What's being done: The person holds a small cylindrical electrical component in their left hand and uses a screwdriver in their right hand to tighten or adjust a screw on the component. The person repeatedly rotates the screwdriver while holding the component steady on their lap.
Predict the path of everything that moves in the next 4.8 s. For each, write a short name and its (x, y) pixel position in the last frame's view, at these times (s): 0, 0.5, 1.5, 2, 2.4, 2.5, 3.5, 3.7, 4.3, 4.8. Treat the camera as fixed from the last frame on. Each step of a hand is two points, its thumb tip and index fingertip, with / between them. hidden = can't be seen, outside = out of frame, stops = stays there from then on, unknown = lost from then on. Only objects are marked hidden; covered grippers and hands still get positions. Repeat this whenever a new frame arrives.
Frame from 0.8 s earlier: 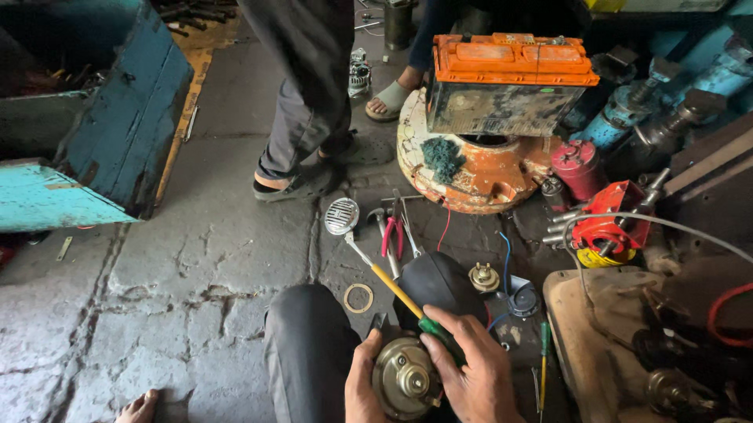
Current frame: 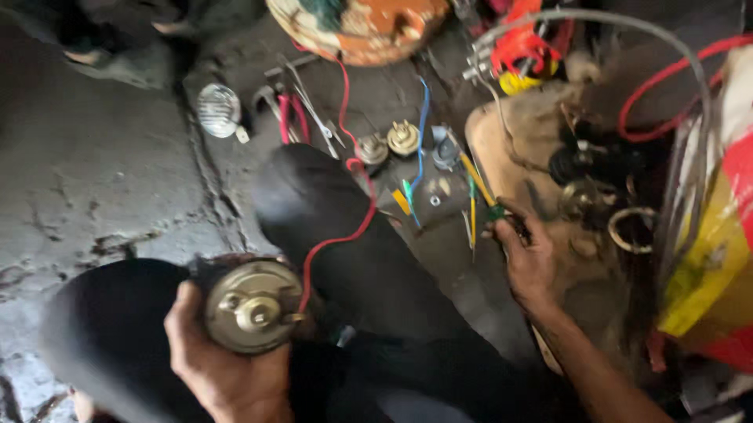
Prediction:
round brass horn with black bracket: (253, 307) (264, 325) (86, 320) (195, 250) (361, 219) (369, 212) (436, 186) stops
yellow screwdriver with green handle: (481, 188) (472, 226) (446, 216) (433, 211) (433, 211) (433, 211) hidden hidden hidden hidden
red wire: (368, 211) (368, 211) (386, 233) (290, 93) (394, 83) (392, 78) (297, 143) (242, 183) (237, 275) (303, 218)
shiny brass horn with black bracket: hidden hidden hidden hidden hidden hidden (211, 420) (211, 420) outside (277, 377)
left hand: (230, 305)/(195, 279) (170, 319)/(211, 284) (39, 319)/(83, 276) (176, 235)/(206, 221) (346, 199)/(354, 200) (359, 191)/(364, 194) (246, 345)/(267, 307) (225, 397)/(254, 364) (203, 406)/(234, 388) (298, 359)/(312, 327)
right hand: (499, 223)/(499, 202) (467, 248)/(478, 224) (358, 322)/(353, 308) (379, 107)/(380, 93) (481, 97)/(478, 90) (474, 91)/(471, 83) (308, 159)/(305, 152) (293, 225)/(288, 222) (282, 362)/(279, 361) (348, 312)/(343, 310)

